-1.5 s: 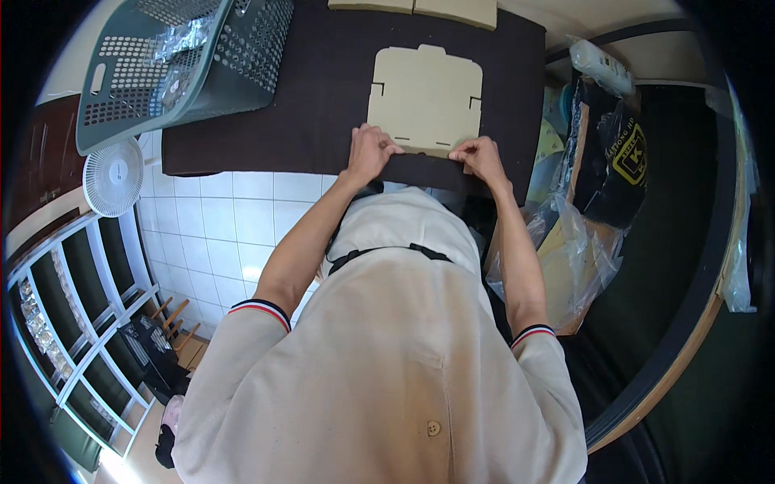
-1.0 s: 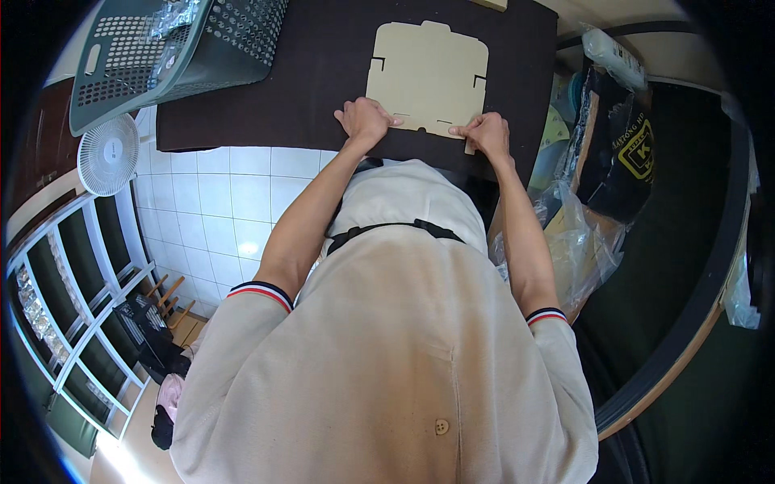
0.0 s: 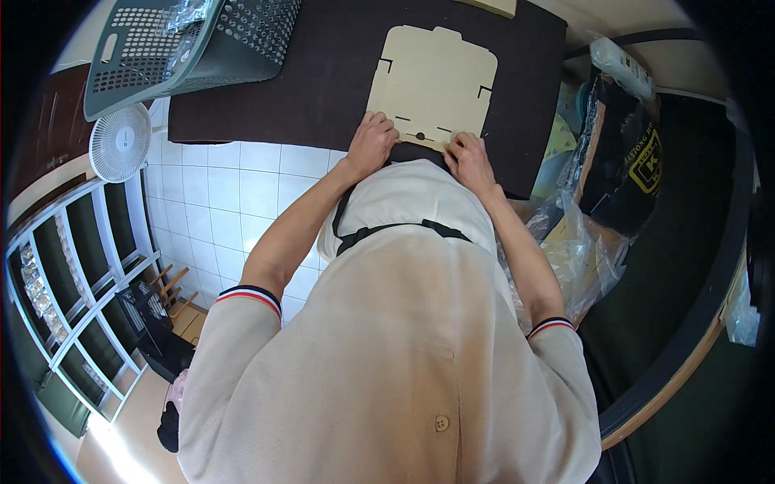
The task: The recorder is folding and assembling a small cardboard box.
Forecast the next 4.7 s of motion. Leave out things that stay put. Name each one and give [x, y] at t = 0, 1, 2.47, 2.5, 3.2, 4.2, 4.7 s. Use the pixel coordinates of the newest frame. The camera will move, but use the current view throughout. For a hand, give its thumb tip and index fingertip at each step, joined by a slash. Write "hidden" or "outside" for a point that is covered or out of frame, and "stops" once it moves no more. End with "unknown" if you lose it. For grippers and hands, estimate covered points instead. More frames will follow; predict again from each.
left hand: [395, 141]/[395, 138] [381, 136]/[384, 133] [390, 122]/[382, 122] [390, 121]/[382, 122] [407, 141]/[413, 130] [436, 161]/[439, 153] [438, 163]/[444, 155]
right hand: [448, 155]/[447, 148] [399, 147]/[397, 135] [440, 143]/[461, 134] [444, 144]/[465, 136] [454, 151]/[452, 145] [456, 165]/[459, 162] [453, 169]/[450, 160]

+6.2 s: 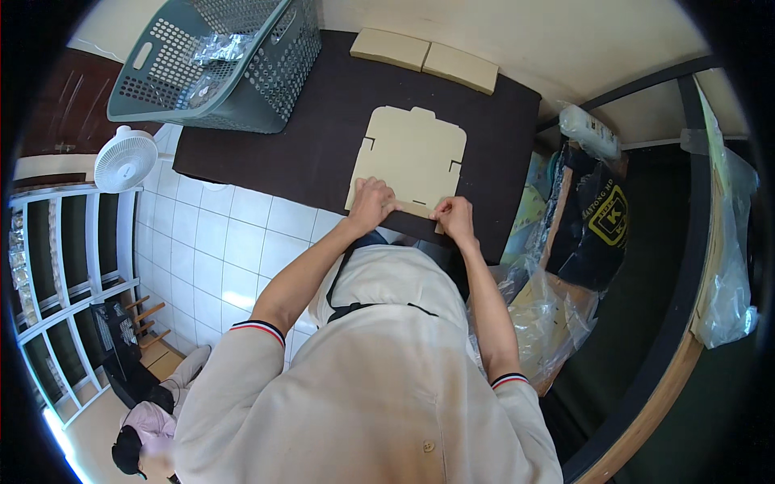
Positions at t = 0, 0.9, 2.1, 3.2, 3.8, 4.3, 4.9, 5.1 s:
left hand: [400, 210]/[392, 199] [377, 201]/[365, 194] [362, 206]/[360, 204] [371, 197]/[362, 199] [364, 202]/[352, 186] [368, 209]/[375, 205] [384, 220]/[376, 204] [397, 218]/[381, 207]
right hand: [436, 213]/[440, 211] [433, 214]/[447, 215] [384, 213]/[386, 208] [387, 201]/[402, 197] [386, 204]/[407, 199] [389, 202]/[410, 196] [424, 219]/[430, 208] [427, 221]/[433, 206]

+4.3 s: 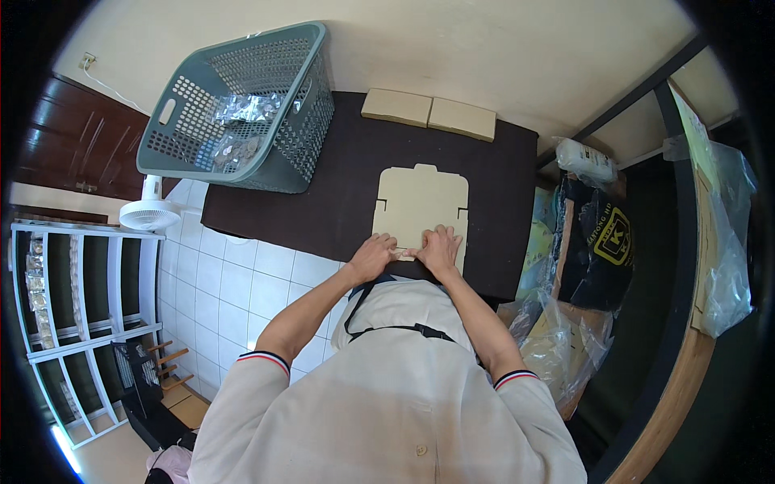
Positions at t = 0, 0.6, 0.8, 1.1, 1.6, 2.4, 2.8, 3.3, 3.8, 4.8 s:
left hand: [389, 261]/[395, 257] [404, 270]/[396, 256] [416, 267]/[401, 258] [429, 264]/[405, 257] [430, 260]/[409, 254] [408, 268]/[398, 252] [390, 272]/[387, 261] [386, 232]/[372, 227] [384, 231]/[382, 222] [370, 270]/[378, 245]
right hand: [408, 253]/[427, 245] [441, 266]/[445, 256] [444, 268]/[449, 253] [445, 268]/[450, 253] [443, 265]/[459, 255] [450, 256]/[464, 252] [451, 258]/[465, 247] [458, 242]/[473, 236] [462, 244]/[466, 235] [457, 284]/[460, 262]

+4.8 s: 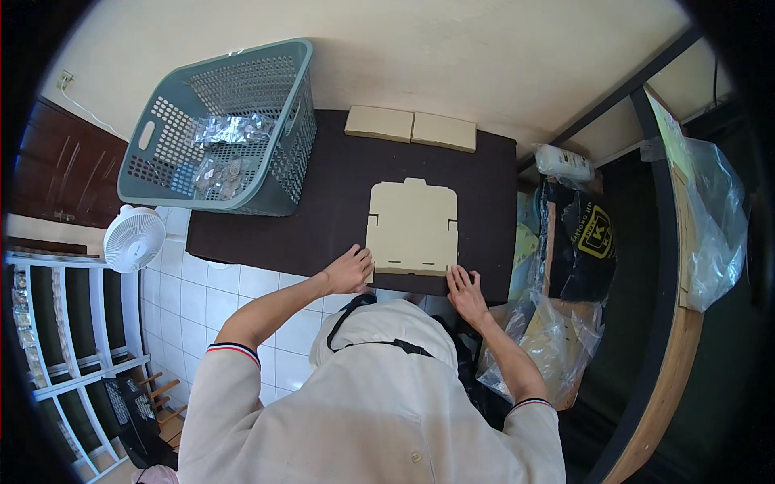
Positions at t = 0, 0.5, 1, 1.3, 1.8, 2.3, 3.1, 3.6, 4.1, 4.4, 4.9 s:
left hand: [364, 287]/[371, 262] [364, 288]/[371, 264] [364, 263]/[370, 260] [366, 267]/[372, 262] [364, 263]/[372, 261] [370, 254]/[369, 255] [373, 231]/[374, 209] [371, 236]/[372, 225] [373, 238]/[371, 236] [372, 245]/[360, 234] [380, 249]/[374, 249]
right hand: [450, 292]/[451, 271] [456, 277]/[451, 262] [459, 272]/[455, 261] [455, 278]/[457, 263] [457, 290]/[454, 268] [455, 265]/[457, 260] [455, 237]/[458, 222] [454, 243]/[453, 231] [454, 246]/[454, 240] [457, 252]/[467, 240] [457, 249]/[460, 242]

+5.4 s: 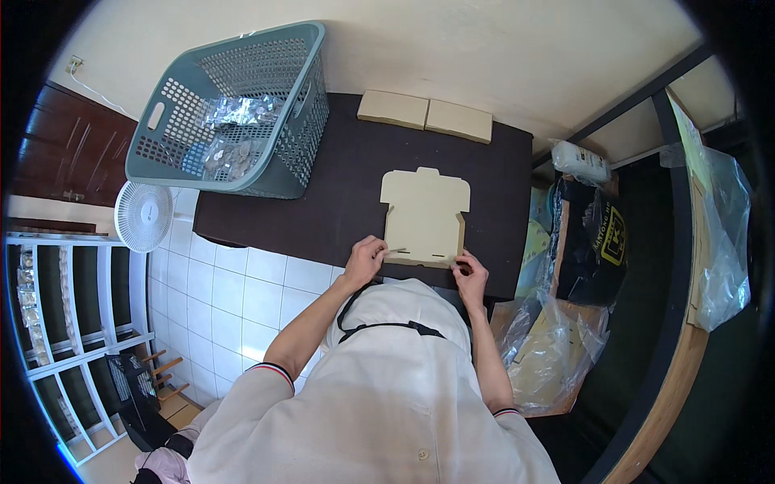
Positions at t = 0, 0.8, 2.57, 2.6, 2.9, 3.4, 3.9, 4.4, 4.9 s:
die-cut cardboard box blank: [425, 218] [429, 219] [431, 219] [432, 219] [431, 219] [431, 217] [431, 217] [437, 220] [442, 219]
left hand: [384, 252]/[386, 245] [390, 266]/[403, 251] [386, 246]/[382, 244] [386, 245]/[382, 244] [388, 244]/[384, 242] [391, 257]/[391, 248] [393, 258]/[406, 237] [404, 247]/[406, 243] [395, 240]/[385, 218]
right hand: [455, 266]/[457, 255] [450, 262]/[453, 256] [440, 274]/[446, 263] [439, 275]/[445, 263] [443, 272]/[448, 256] [446, 266]/[448, 256] [449, 265]/[443, 248] [441, 266]/[441, 263] [419, 263]/[422, 256]

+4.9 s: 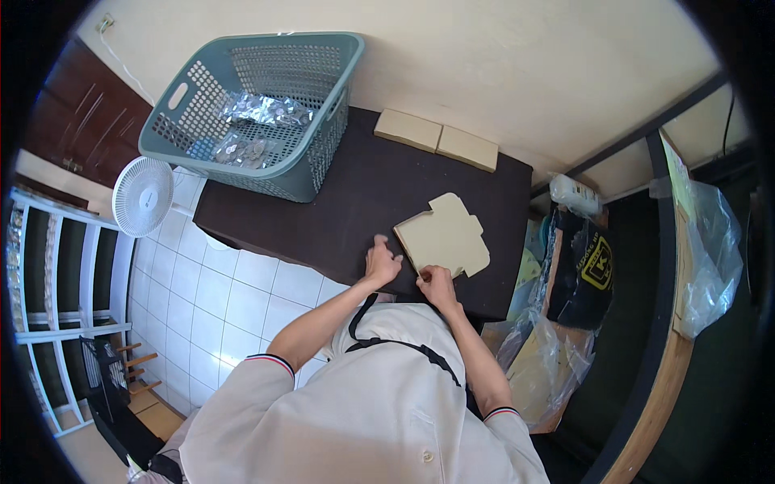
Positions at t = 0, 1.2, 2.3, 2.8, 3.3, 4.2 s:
die-cut cardboard box blank: [443, 238] [432, 233] [449, 217] [464, 162] [479, 180] [494, 183]
left hand: [396, 255]/[389, 233] [399, 251]/[395, 244] [410, 227]/[410, 215] [427, 207]/[412, 180] [435, 218]/[428, 190] [439, 224]/[425, 188]
right hand: [418, 279]/[421, 272] [402, 269]/[403, 264] [417, 243]/[416, 243] [452, 214]/[451, 206] [448, 217]/[450, 210] [458, 226]/[466, 214]

